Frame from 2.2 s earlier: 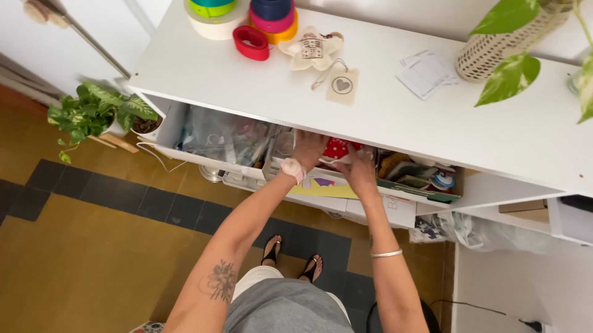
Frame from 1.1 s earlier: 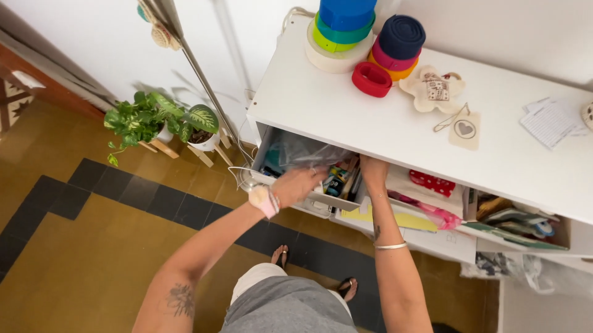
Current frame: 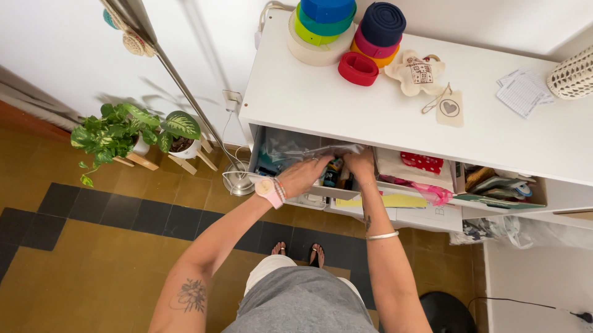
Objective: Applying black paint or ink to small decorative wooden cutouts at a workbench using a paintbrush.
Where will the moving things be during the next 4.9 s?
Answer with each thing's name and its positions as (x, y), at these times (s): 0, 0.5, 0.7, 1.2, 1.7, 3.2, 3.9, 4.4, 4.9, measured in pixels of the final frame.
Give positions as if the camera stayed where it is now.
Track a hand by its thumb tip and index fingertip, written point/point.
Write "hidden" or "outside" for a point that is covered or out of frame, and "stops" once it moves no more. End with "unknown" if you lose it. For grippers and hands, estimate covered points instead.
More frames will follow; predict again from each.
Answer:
wooden-handled paintbrush: hidden hidden hidden (386, 174) (408, 204) (401, 202) (375, 224) (399, 235) (405, 237)
small bottle of black paint: hidden hidden hidden hidden hidden hidden (358, 191) (416, 207) (424, 218)
white bottle cap: hidden hidden hidden hidden hidden hidden (360, 179) (423, 190) (440, 206)
clear plastic bag: (306, 150) (302, 150) (301, 151) (294, 153) (298, 147) (317, 150) (315, 153) (311, 154) (301, 146)
left hand: (308, 182)/(330, 158) (313, 177)/(325, 166) (315, 177)/(322, 165) (316, 184)/(313, 170) (330, 154)/(328, 150) (359, 185)/(367, 180) (349, 189)/(365, 179) (362, 163)/(368, 163) (329, 141)/(323, 162)
right hand: (347, 151)/(352, 152) (351, 139)/(348, 146) (360, 144)/(354, 149) (390, 164)/(392, 158) (411, 194)/(410, 205) (423, 196)/(407, 199) (367, 207)/(368, 194) (438, 203)/(403, 194) (446, 220)/(413, 203)

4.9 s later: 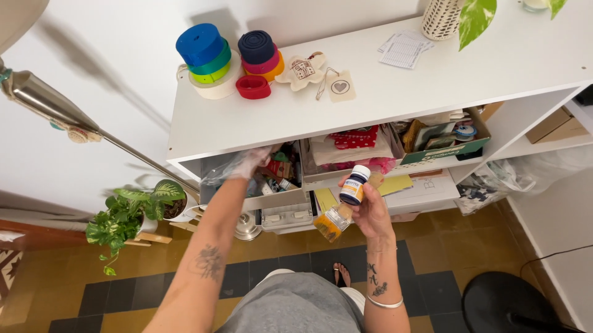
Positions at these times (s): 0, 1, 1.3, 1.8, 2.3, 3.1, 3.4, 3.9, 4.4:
wooden-handled paintbrush: (343, 212) (305, 189) (320, 196) (133, 284) outside outside outside hidden hidden
small bottle of black paint: (353, 188) (296, 173) (302, 195) (114, 257) outside outside outside hidden hidden
white bottle cap: (361, 172) (294, 164) (291, 190) (105, 266) outside outside outside hidden hidden
left hand: (265, 155)/(269, 175) (292, 161)/(300, 158) (293, 197)/(292, 184) (116, 267)/(96, 256) outside outside unknown
right hand: (367, 181)/(342, 179) (301, 171)/(301, 168) (315, 169)/(306, 177) (118, 232)/(131, 258) outside outside outside unknown

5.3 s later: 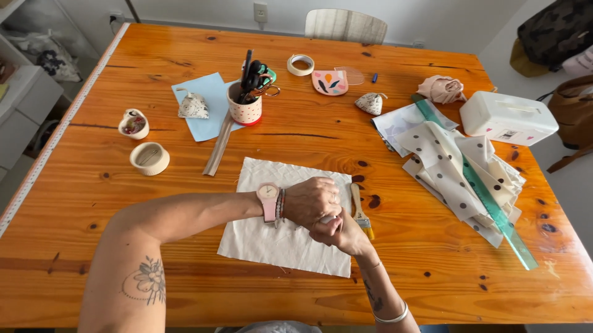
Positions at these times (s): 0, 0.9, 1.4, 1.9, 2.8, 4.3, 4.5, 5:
small bottle of black paint: (332, 221) (316, 216) (314, 201) (329, 194) (319, 203) (325, 191) (326, 192) (327, 196)
white bottle cap: (327, 217) hidden hidden (316, 198) hidden hidden hidden hidden
left hand: (341, 224)/(326, 215) (323, 203)/(319, 198) (310, 186)/(306, 194) (321, 225)/(327, 188) (318, 213)/(314, 214) (319, 182)/(319, 186) (320, 183)/(321, 188) (321, 201)/(320, 200)
right hand: (312, 230)/(325, 236) (294, 229)/(311, 231) (303, 212)/(307, 210) (321, 187)/(328, 189) (323, 191)/(331, 209) (321, 198)/(331, 195) (324, 198)/(333, 193) (324, 193)/(334, 191)

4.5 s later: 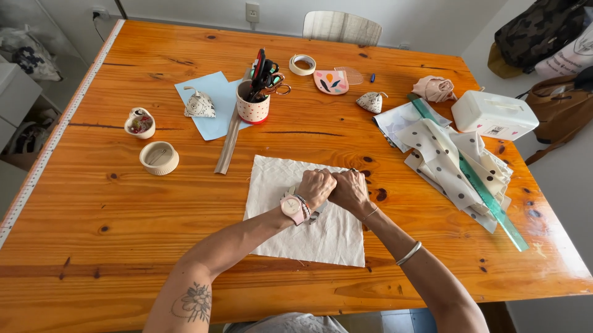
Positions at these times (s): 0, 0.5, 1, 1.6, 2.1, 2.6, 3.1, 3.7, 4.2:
small bottle of black paint: (331, 187) (332, 190) (327, 200) (323, 194) (327, 201) (336, 213) (288, 179) (316, 151) (315, 155)
white bottle cap: hidden hidden hidden (332, 189) (348, 189) (388, 206) (414, 216) stops
wooden leaf cutout: (290, 192) (290, 192) (290, 192) (290, 192) (290, 192) (290, 192) (290, 192) (290, 192) (297, 206)
wooden flower cutout: (317, 208) (317, 208) (317, 208) (317, 208) (317, 208) (317, 208) (317, 208) (317, 208) (325, 193)
left hand: (324, 178)/(325, 183) (325, 196)/(323, 194) (330, 213)/(320, 209) (339, 214)/(323, 198) (336, 229)/(336, 216) (350, 236)/(348, 220) (300, 189)/(293, 178) (323, 164)/(319, 144) (298, 210)/(290, 190)
right hand: (328, 193)/(337, 187) (328, 187)/(338, 186) (325, 179)/(326, 181) (326, 190)/(329, 188) (346, 196)/(338, 185) (383, 212)/(393, 200) (358, 216)/(360, 207) (338, 211)/(339, 203) (312, 208)/(326, 191)

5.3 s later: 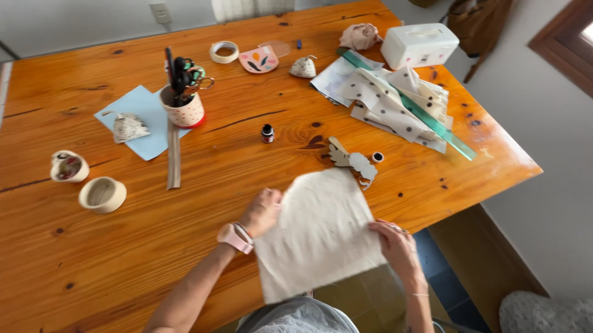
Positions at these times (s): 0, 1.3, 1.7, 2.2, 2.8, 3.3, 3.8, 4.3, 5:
wooden-handled paintbrush: (341, 153) (341, 153) (341, 153) (341, 153) (341, 153) (341, 153) (342, 146) (344, 150) (353, 145)
small bottle of black paint: (268, 134) (268, 134) (268, 134) (268, 134) (265, 131) (274, 150) (273, 154) (269, 153) (267, 153)
white bottle cap: (378, 157) (378, 157) (378, 157) (378, 157) (376, 154) (340, 140) (320, 140) stops
white square cloth: (319, 231) (343, 247) (258, 209) (268, 191) (274, 178) stops
wooden flower cutout: (363, 167) (363, 167) (363, 167) (363, 167) (363, 167) (363, 167) (363, 167) (363, 167) (348, 184)
left hand: (277, 206)/(279, 206) (297, 202)/(300, 196) (266, 211)/(256, 183) (272, 191)/(268, 168) (278, 137)/(269, 124) (286, 159)/(279, 144) (285, 163)/(279, 146) (282, 161)/(273, 145) (280, 162)/(271, 146)
right hand: (380, 231)/(369, 226) (410, 219)/(410, 211) (286, 171)/(282, 153) (312, 158)/(314, 148) (373, 154)/(379, 149) (338, 148)/(339, 136) (339, 149)/(346, 140) (336, 143)/(340, 141) (340, 124)/(343, 127)

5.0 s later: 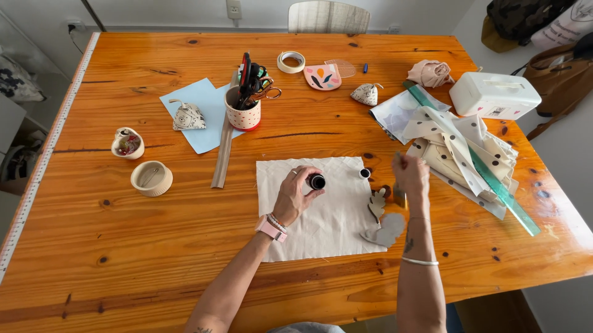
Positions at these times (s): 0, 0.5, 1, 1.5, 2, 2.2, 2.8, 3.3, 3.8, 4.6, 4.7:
wooden-handled paintbrush: (399, 187) (403, 176) (391, 199) hidden hidden hidden hidden hidden hidden hidden hidden
small bottle of black paint: (316, 181) (318, 183) (290, 200) outside hidden hidden hidden hidden hidden hidden hidden
left hand: (325, 191)/(320, 173) (327, 191)/(323, 174) (304, 202)/(290, 184) outside unknown
right hand: (390, 162)/(392, 165) (427, 177)/(432, 179) (343, 185)/(339, 169) (140, 322)/(118, 320) outside unknown

